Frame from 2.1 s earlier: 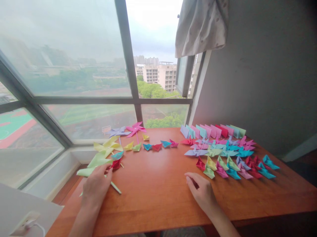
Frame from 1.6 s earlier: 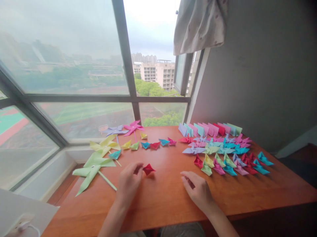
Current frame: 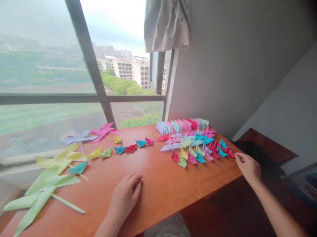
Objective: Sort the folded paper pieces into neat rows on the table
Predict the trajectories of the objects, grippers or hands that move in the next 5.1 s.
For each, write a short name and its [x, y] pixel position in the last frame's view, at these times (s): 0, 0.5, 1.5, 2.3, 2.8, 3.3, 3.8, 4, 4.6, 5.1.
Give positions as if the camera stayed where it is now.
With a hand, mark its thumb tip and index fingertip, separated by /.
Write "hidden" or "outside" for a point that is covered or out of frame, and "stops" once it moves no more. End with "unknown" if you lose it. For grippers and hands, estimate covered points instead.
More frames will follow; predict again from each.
light blue paper boat: [78, 169] [78, 169] [78, 169] [79, 169] [112, 169] [151, 181] [159, 171] [174, 171] [182, 173] [183, 173]
left hand: [139, 182]/[143, 180] [139, 182]/[143, 180] [134, 177]/[139, 175] [68, 173]/[71, 169] [101, 173]/[104, 169] [142, 183]/[148, 182] [138, 183]/[143, 180] stops
right hand: [237, 157]/[235, 155] [234, 156]/[232, 154] [159, 174]/[155, 173] [160, 175]/[156, 174] [160, 175]/[156, 174] [159, 179]/[155, 177] [167, 175]/[165, 176] [180, 178]/[178, 179] [188, 180]/[185, 176] [180, 184]/[175, 178]

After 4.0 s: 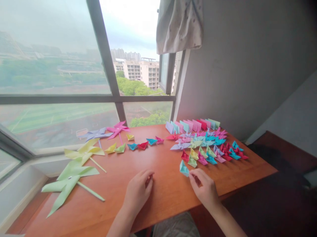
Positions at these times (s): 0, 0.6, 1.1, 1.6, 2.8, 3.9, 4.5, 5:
light blue paper boat: [184, 169] [193, 171] stops
red paper boat: [142, 145] [142, 145] [142, 145] [142, 145] [144, 145] [163, 178] [203, 172] [202, 170]
left hand: [150, 179]/[155, 176] [150, 179]/[155, 177] [151, 180]/[155, 177] [151, 177]/[154, 174] [139, 148]/[140, 149] [149, 177]/[151, 176] [149, 180]/[151, 180] [149, 181]/[152, 180]
right hand: [191, 176]/[188, 176] [198, 179]/[196, 175] [191, 182]/[186, 176] [170, 180]/[164, 177] [170, 179]/[164, 178] [170, 179]/[169, 183] [210, 175]/[209, 174] [208, 174]/[207, 171]

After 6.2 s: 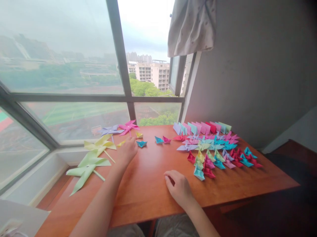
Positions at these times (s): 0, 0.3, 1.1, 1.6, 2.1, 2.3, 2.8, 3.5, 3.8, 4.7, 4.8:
blue paper boat: [142, 144] [142, 144] [142, 145] [160, 173] [169, 172] [200, 167] [220, 172] stops
left hand: [136, 143]/[138, 139] [136, 143]/[140, 143] [136, 147]/[140, 147] [152, 171]/[155, 172] [154, 175]/[156, 174] [154, 176]/[156, 175] [154, 177]/[157, 176] [154, 177]/[157, 177] [153, 177]/[157, 177] [154, 158]/[157, 155] [154, 149]/[156, 144]
right hand: [168, 177]/[164, 177] [169, 177]/[164, 177] [169, 177]/[164, 178] [170, 174]/[168, 168] [178, 176]/[175, 178] [209, 175]/[208, 174] [227, 179]/[228, 178] [223, 176]/[222, 173] [224, 176]/[223, 174] [180, 176]/[175, 174] [176, 177]/[172, 174]

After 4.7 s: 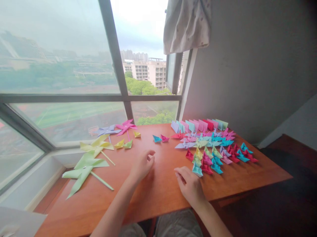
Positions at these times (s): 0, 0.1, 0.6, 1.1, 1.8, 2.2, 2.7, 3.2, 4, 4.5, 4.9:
blue paper boat: [157, 139] [157, 139] [158, 140] [158, 140] [166, 178] [202, 169] [227, 166] stops
magenta paper boat: [165, 138] [165, 138] [165, 138] [165, 138] [165, 138] [165, 138] [165, 138] [165, 138] [165, 138] [165, 138] [162, 151]
left hand: [152, 157]/[155, 154] [152, 148]/[154, 143] [156, 137]/[155, 134] [156, 141]/[154, 140] [157, 175]/[161, 177] [155, 176]/[158, 175] [155, 175]/[158, 175] [155, 175]/[158, 175] [159, 146]/[159, 144] [164, 136]/[163, 133] [156, 151]/[159, 150]
right hand: [179, 174]/[174, 172] [175, 175]/[170, 173] [174, 173]/[171, 168] [175, 173]/[171, 170] [173, 178]/[169, 176] [211, 177]/[209, 174] [234, 173]/[233, 169] [232, 173]/[233, 168] [173, 174]/[168, 170] [174, 172]/[169, 170] [175, 171]/[171, 167]

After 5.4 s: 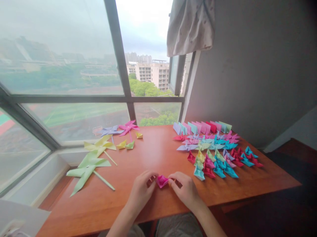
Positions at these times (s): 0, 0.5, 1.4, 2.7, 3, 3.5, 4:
magenta paper boat: [162, 181] [185, 166] [239, 170] stops
light green paper boat: [130, 145] hidden hidden [131, 145] [137, 148] [161, 178] [163, 180]
left hand: [155, 181]/[160, 180] [154, 177]/[157, 174] [155, 176]/[157, 175] [127, 149]/[129, 146] [133, 151]/[135, 150] [153, 180]/[157, 181] [154, 179]/[158, 173]
right hand: [171, 180]/[168, 181] [196, 173]/[192, 172] [248, 176]/[247, 175] [172, 180]/[168, 181] [173, 179]/[169, 180] [172, 178]/[169, 172] [171, 179]/[169, 181]

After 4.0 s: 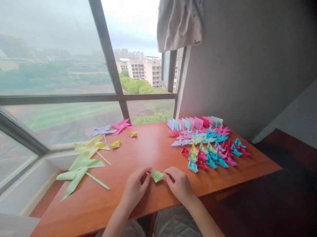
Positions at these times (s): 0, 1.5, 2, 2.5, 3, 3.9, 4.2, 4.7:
light green paper boat: [158, 176] [238, 158] stops
yellow paper boat: [115, 144] [115, 144] [115, 144] [115, 144] [127, 154] [156, 175] [176, 169] [259, 159]
left hand: [149, 176]/[153, 170] [150, 176]/[153, 173] [146, 171]/[150, 168] [113, 145]/[111, 142] unknown
right hand: [166, 174]/[164, 177] [244, 163]/[243, 161] [197, 160]/[193, 158] [168, 171]/[164, 171] [168, 171]/[163, 172] [165, 174]/[161, 174] [188, 171]/[183, 169] [270, 166]/[268, 162]

